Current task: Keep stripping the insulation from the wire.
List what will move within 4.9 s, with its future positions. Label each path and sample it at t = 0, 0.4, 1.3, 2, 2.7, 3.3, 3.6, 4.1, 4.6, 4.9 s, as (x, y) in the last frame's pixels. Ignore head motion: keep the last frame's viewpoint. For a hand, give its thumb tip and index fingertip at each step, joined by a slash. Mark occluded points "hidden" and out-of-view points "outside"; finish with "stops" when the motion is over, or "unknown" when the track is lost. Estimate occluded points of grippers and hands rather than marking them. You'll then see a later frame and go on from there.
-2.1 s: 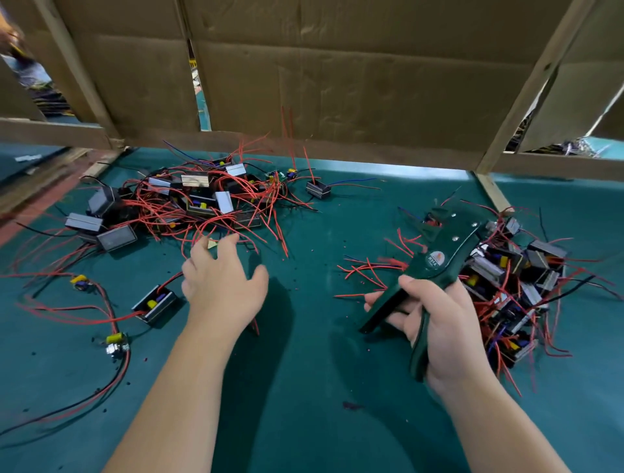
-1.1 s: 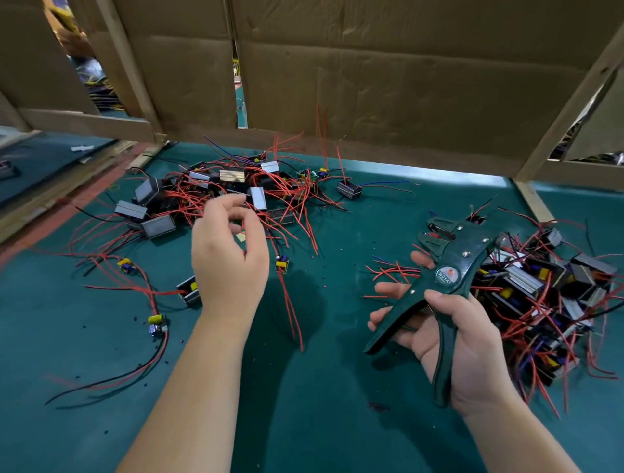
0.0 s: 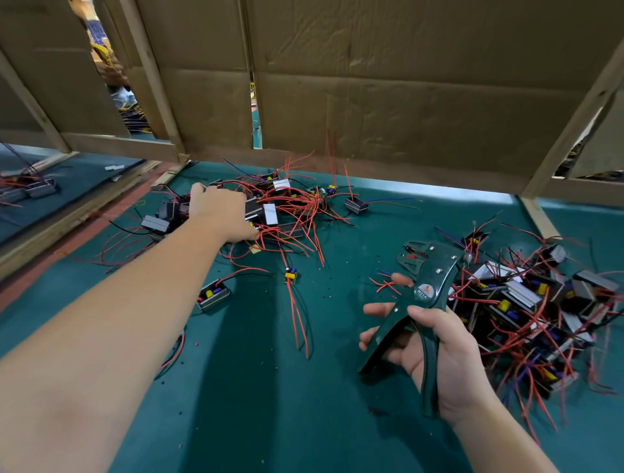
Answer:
green wire stripper: (425, 292) (428, 291) (456, 287) (444, 286) (416, 294) (431, 290) (432, 290) (422, 295) (402, 304) (401, 307)
grey driver module with red and black wires: (238, 207) (234, 212) (321, 212) (322, 244) (341, 283) hidden hidden hidden hidden hidden
left hand: (261, 230)/(239, 207) (256, 230)/(212, 215) (313, 212)/(337, 211) (324, 241)/(330, 242) (312, 256)/(296, 227) (344, 255)/(366, 286) (374, 296)/(372, 317) (330, 255)/(341, 270) (348, 258)/(349, 270) (351, 264)/(350, 273)
right hand: (405, 313)/(386, 281) (411, 311)/(387, 280) (454, 306)/(398, 277) (449, 309)/(376, 280) (417, 316)/(355, 298) (431, 306)/(368, 293) (429, 308)/(369, 288) (407, 317)/(363, 300) (394, 328)/(348, 321) (390, 324)/(349, 329)

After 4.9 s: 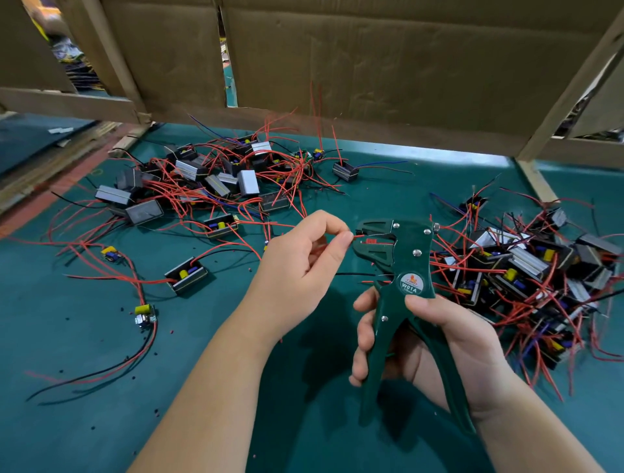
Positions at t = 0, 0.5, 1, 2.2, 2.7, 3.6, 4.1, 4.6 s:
green wire stripper: (411, 284) (409, 285) (409, 286) (412, 281) (408, 286) (401, 293) (403, 290) (413, 272)
left hand: (348, 235)/(347, 245) (344, 238)/(342, 245) (341, 241)/(339, 249) (312, 219)/(319, 242) (334, 238)/(334, 247) (335, 249)/(334, 253) (323, 232)/(336, 231) (343, 248)/(351, 277)
right hand: (401, 304)/(349, 310) (395, 289)/(354, 317) (390, 282)/(357, 319) (399, 296)/(361, 307) (400, 317)/(352, 324) (382, 314)/(352, 336) (371, 279)/(368, 330) (388, 291)/(348, 268)

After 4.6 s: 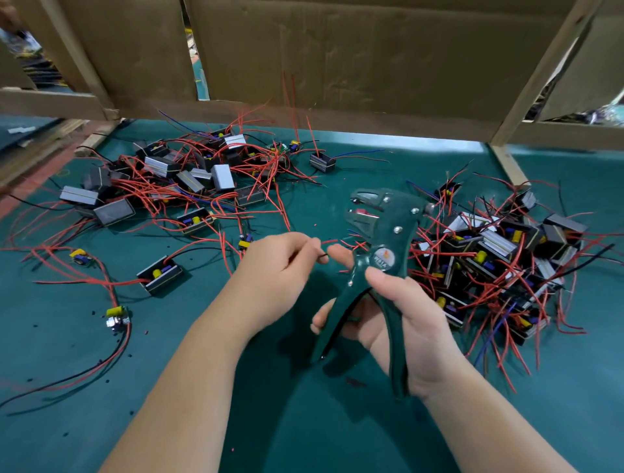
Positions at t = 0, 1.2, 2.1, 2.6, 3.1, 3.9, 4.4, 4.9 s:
green wire stripper: (382, 258) (344, 282) (448, 226) (425, 243) (387, 251) (400, 245) (428, 252) (419, 247)
grey driver module with red and black wires: hidden (279, 255) (486, 234) stops
grey driver module with red and black wires: (195, 220) (195, 220) (195, 220) (195, 220) (194, 210) (224, 186) (274, 214) (307, 223)
left hand: (317, 239)/(326, 268) (221, 196)/(249, 205) (197, 206)/(195, 178) (210, 230)/(188, 207) (214, 212)/(197, 203) (229, 187)/(269, 186) (272, 199)/(292, 207) (295, 198)/(322, 226)
right hand: (357, 278)/(320, 259) (332, 321)/(287, 286) (404, 246)/(406, 234) (388, 272)/(358, 247) (392, 260)/(337, 257) (376, 247)/(334, 239) (354, 290)/(349, 252) (356, 286)/(351, 220)

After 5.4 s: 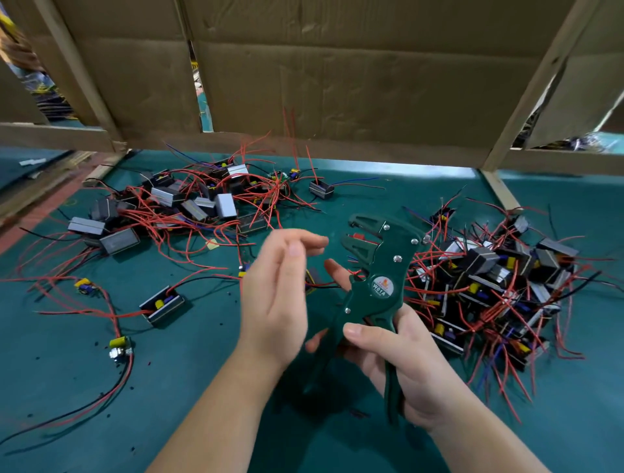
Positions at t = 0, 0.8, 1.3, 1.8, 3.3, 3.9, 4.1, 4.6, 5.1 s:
green wire stripper: (382, 287) (433, 266) (406, 280) (408, 276) (409, 276) (371, 299) (369, 303) (373, 302) (435, 269)
left hand: (293, 240)/(315, 236) (317, 248)/(318, 274) (334, 262)/(323, 279) (305, 238)/(312, 253) (308, 262)/(305, 275) (310, 254)/(310, 261) (312, 259)/(315, 265) (312, 261)/(314, 265) (285, 247)/(291, 256)
right hand: (335, 331)/(320, 278) (393, 296)/(367, 265) (357, 309)/(334, 266) (379, 306)/(347, 288) (383, 272)/(369, 317) (357, 329)/(319, 337) (354, 330)/(318, 343) (350, 305)/(327, 346) (413, 275)/(376, 280)

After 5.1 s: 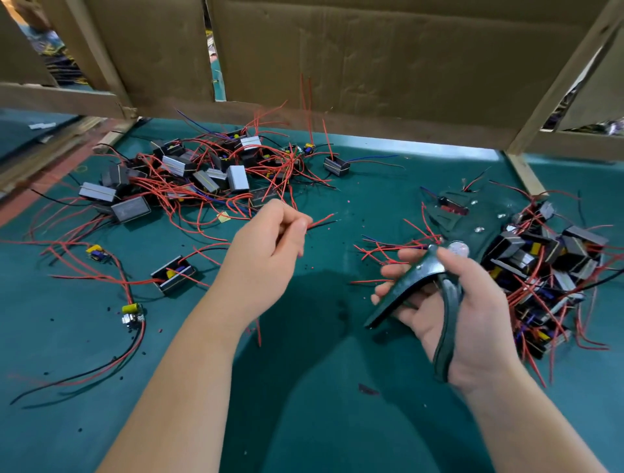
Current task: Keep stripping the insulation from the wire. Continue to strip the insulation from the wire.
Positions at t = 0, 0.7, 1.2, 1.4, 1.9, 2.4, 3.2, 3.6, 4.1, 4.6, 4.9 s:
green wire stripper: (458, 249) (449, 246) (419, 256) (469, 239) (361, 296) (475, 242) (413, 258) (407, 259) (417, 252) (421, 252) (424, 250)
grey driver module with red and black wires: hidden (276, 293) (273, 304) (272, 309) (309, 257) hidden hidden hidden hidden hidden hidden
grey driver module with red and black wires: (206, 181) (206, 181) (206, 181) (206, 181) (206, 181) (206, 181) (206, 181) (188, 173) (261, 165) (309, 208) (315, 287)
left hand: (299, 221)/(306, 231) (296, 220)/(300, 219) (336, 245)/(336, 239) (311, 244)/(311, 241) (284, 208)/(277, 199) (246, 224)/(253, 199) (189, 190)/(177, 170) (194, 175)/(184, 181) (258, 158)/(263, 165) (307, 210)/(314, 185) (334, 234)/(347, 250)
right hand: (435, 254)/(393, 259) (413, 260)/(389, 235) (375, 282)/(362, 231) (417, 258)/(399, 214) (340, 343)/(303, 309) (416, 265)/(423, 247) (403, 280)/(364, 269) (394, 298)/(358, 271) (397, 291)/(362, 257) (393, 299)/(360, 241) (392, 293)/(360, 240)

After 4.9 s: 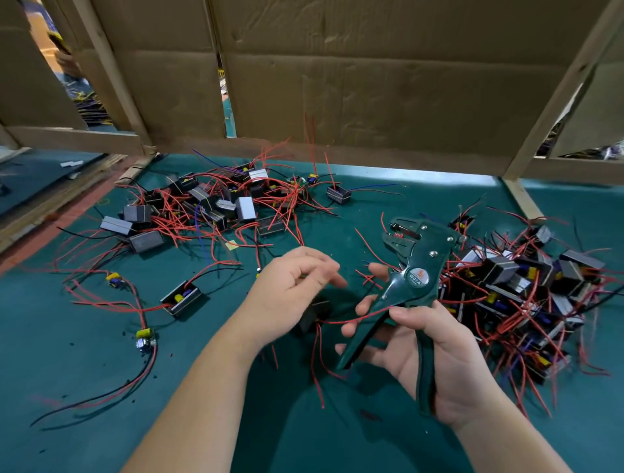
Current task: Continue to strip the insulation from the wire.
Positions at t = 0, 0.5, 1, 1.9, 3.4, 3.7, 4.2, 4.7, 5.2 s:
green wire stripper: (417, 278) (426, 275) (393, 289) (393, 285) (374, 318) (384, 307) (405, 289) (379, 306) (373, 309)
grey driver module with red and black wires: (314, 314) (307, 321) (299, 318) (287, 312) (259, 328) (270, 322) (267, 317) (280, 314) (280, 314)
left hand: (333, 262)/(347, 277) (318, 317)/(345, 285) (340, 338)/(334, 314) (289, 248)/(298, 261) (309, 283)/(310, 301) (308, 278)/(315, 297) (300, 251)/(308, 282) (317, 257)/(318, 274) (314, 253)/(321, 270)
right hand: (388, 319)/(358, 268) (402, 312)/(371, 262) (369, 329)/(341, 282) (383, 315)/(346, 296) (371, 309)/(339, 364) (357, 295)/(347, 348) (397, 291)/(368, 327) (373, 327)/(331, 338) (368, 330)/(326, 341)

